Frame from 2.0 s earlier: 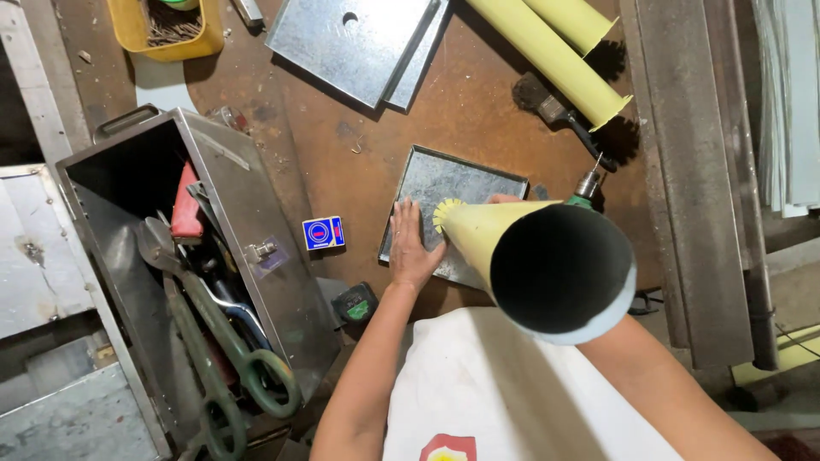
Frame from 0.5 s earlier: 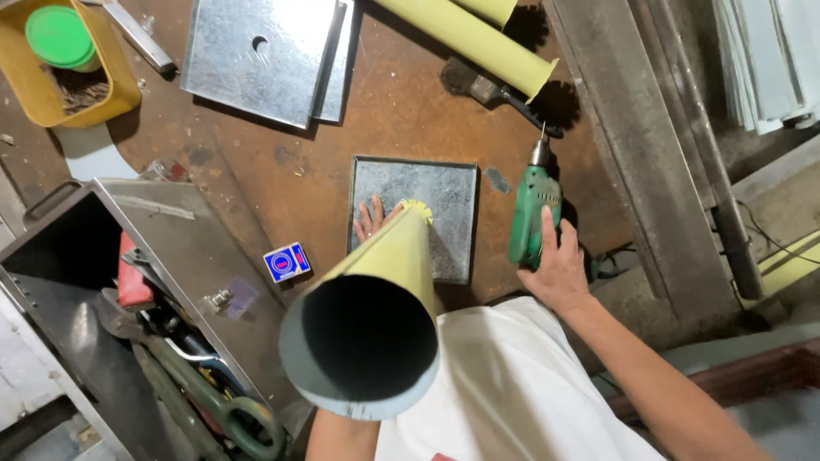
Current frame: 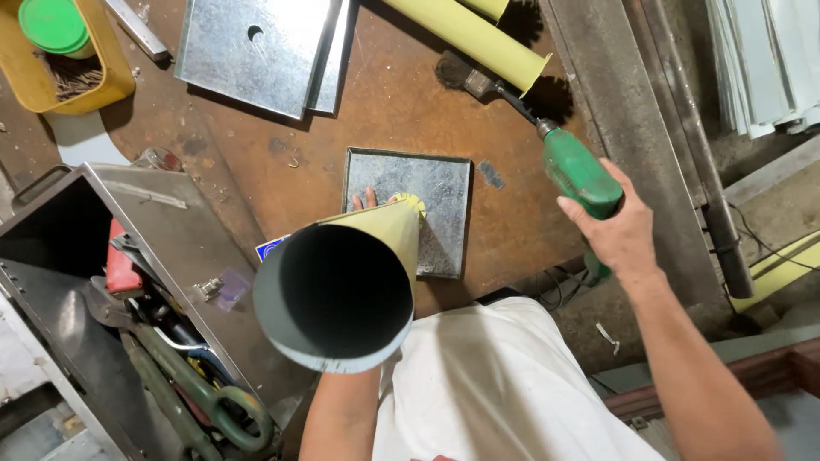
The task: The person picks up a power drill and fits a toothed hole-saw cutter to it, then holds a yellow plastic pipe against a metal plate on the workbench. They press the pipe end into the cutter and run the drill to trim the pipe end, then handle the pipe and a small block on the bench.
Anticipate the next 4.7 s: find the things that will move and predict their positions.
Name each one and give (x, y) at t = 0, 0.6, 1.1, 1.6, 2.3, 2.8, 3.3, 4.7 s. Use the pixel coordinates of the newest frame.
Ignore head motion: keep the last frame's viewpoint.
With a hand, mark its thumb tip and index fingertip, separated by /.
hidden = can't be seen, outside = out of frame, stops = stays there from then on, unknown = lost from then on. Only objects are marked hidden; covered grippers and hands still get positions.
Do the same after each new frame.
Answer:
yellow pipe with toothed flange: (382, 239) (427, 232) (459, 210) (462, 232) (435, 292) (476, 228) (485, 199) (457, 302)
green power drill: (580, 175) (540, 231) hidden hidden (473, 226) hidden hidden (448, 217)
left hand: (391, 237)/(390, 199) (391, 225)/(390, 196) (412, 233)/(393, 201) (404, 233)/(393, 199) (401, 229)/(392, 202) (413, 235)/(395, 206) stops
right hand: (567, 201)/(621, 156) (538, 264)/(545, 203) (507, 271)/(503, 228) (515, 269)/(505, 230) (486, 257)/(479, 203) (475, 247)/(458, 208) (504, 234)/(486, 208) (482, 246)/(433, 202)

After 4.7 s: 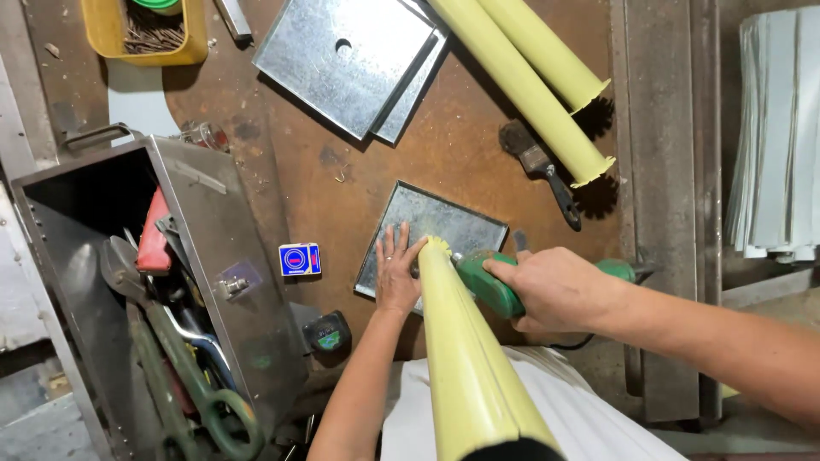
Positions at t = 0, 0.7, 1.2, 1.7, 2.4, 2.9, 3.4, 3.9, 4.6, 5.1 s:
yellow pipe with toothed flange: (461, 343) (468, 350) (481, 349) (480, 346) stops
green power drill: (497, 284) (485, 274) stops
right hand: (523, 322)/(484, 263) (512, 316)/(477, 248) (510, 311)/(479, 248) (507, 315)/(474, 246) (511, 313)/(475, 243) (514, 315)/(473, 245) (511, 310)/(474, 245) (510, 309)/(473, 245) (508, 311)/(471, 249) (503, 307)/(470, 247)

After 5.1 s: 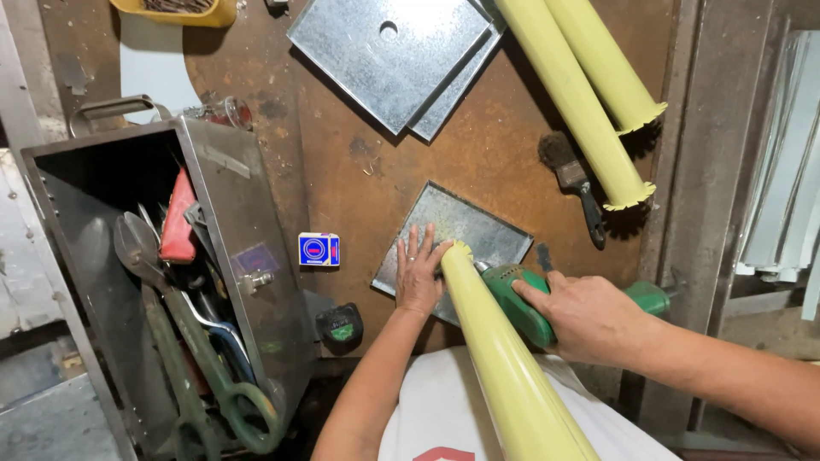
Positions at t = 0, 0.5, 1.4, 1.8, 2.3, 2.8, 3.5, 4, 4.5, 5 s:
yellow pipe with toothed flange: (498, 353) (498, 353) (499, 353) (496, 346) (463, 257) (507, 233) (490, 234) (476, 221) (510, 210) (515, 217)
green power drill: (523, 302) (524, 302) (523, 303) (533, 297) (583, 341) (511, 328) (571, 385) (563, 382) (560, 322) (575, 314)
left hand: (445, 276)/(451, 241) (446, 274)/(451, 240) (447, 275)/(451, 239) (446, 272)/(451, 237) (432, 249)/(443, 225) (440, 259)/(433, 227) (444, 259)/(434, 225) (451, 256)/(438, 222) (452, 252)/(440, 220) (452, 248)/(444, 217)
right hand: (542, 343)/(514, 276) (544, 347)/(513, 276) (541, 346)/(514, 277) (561, 339)/(527, 268) (555, 365)/(574, 313) (510, 330)/(518, 294) (511, 340)/(519, 302) (491, 338)/(500, 296) (519, 290)/(527, 253) (530, 282)/(540, 241)

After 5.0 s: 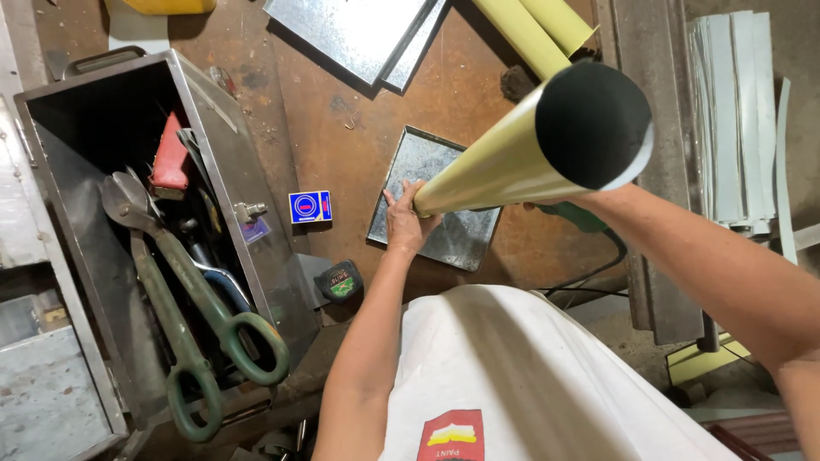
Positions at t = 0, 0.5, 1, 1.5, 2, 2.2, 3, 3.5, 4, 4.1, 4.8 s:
yellow pipe with toothed flange: (489, 168) (477, 167) (480, 173) (441, 146) (428, 79) (470, 126) (479, 167) (489, 164) (504, 151) (515, 147) (504, 125)
green power drill: (560, 211) (555, 210) (557, 210) (522, 187) (530, 189) (518, 188) (550, 218) (553, 219) (477, 205) (472, 206) (469, 193)
left hand: (440, 212)/(427, 183) (440, 212)/(424, 184) (437, 214)/(424, 185) (436, 209)/(421, 184) (431, 209)/(412, 189) stops
right hand: (512, 193)/(511, 153) (510, 188)/(510, 138) (512, 182)/(513, 130) (524, 205)/(526, 183) (527, 205)/(544, 190) (517, 205)/(531, 189) (519, 144)/(492, 147) (552, 153)/(497, 159) (483, 219)/(475, 185) (481, 221)/(475, 188) (480, 213)/(478, 171)

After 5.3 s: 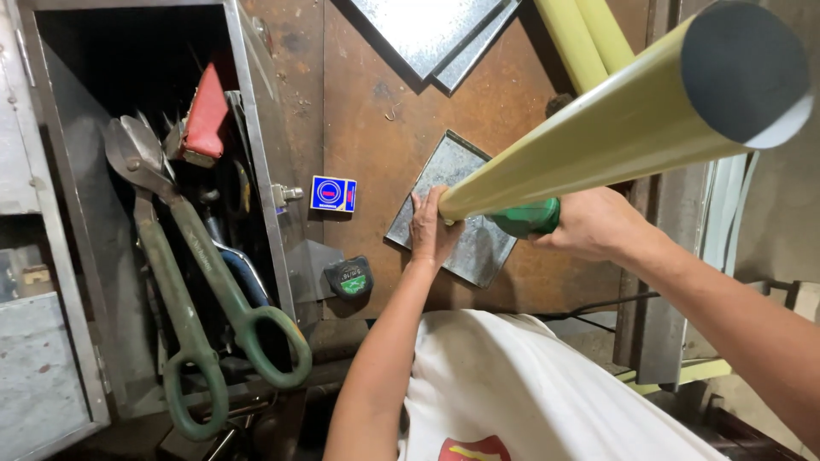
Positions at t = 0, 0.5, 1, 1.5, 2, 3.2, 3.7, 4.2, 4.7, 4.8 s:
yellow pipe with toothed flange: (574, 147) (577, 144) (516, 59) (442, 39) (475, 40) (520, 12) (517, 13) stops
green power drill: (527, 218) (529, 225) (617, 248) (615, 262) (634, 296) (670, 299) (665, 302) stops
left hand: (461, 215)/(448, 189) (462, 215)/(450, 189) (473, 204)/(455, 177) (444, 182)/(429, 176) (487, 124)/(491, 143) (533, 66)/(533, 86) (528, 66)/(538, 92) stops
right hand: (537, 243)/(543, 202) (545, 254)/(543, 207) (616, 278)/(634, 240) (615, 290)/(628, 256) (634, 343)/(660, 286) (656, 349)/(710, 295) (649, 351)/(708, 295) (642, 352)/(707, 300) stops

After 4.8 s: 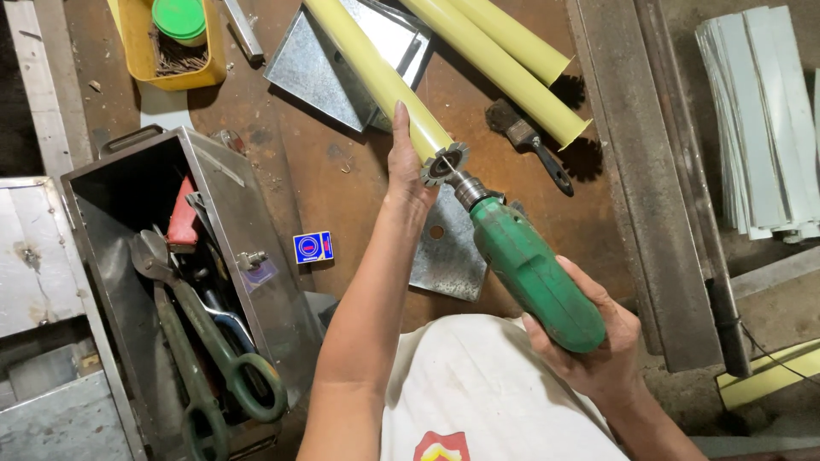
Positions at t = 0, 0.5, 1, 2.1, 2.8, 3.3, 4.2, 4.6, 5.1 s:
yellow pipe with toothed flange: (375, 76) (374, 75) (374, 74) (376, 74) (373, 73) (377, 77) (312, 156) (338, 188) (392, 128)
green power drill: (534, 270) (531, 271) (531, 270) (533, 272) (529, 269) (527, 273) (545, 265) (583, 265) (551, 210)
left hand: (395, 105)/(431, 118) (394, 107)/(430, 119) (394, 107)/(427, 118) (396, 106)/(430, 117) (397, 107)/(431, 121) (396, 106)/(430, 120) (442, 217)/(427, 212) (457, 224)/(439, 212) (466, 219)/(440, 207)
right hand: (528, 319)/(565, 257) (529, 320)/(563, 263) (529, 320)/(564, 259) (529, 319)/(565, 259) (526, 317)/(562, 256) (526, 318)/(558, 256) (546, 296)/(566, 252) (589, 292)/(600, 257) (577, 206)/(551, 207)

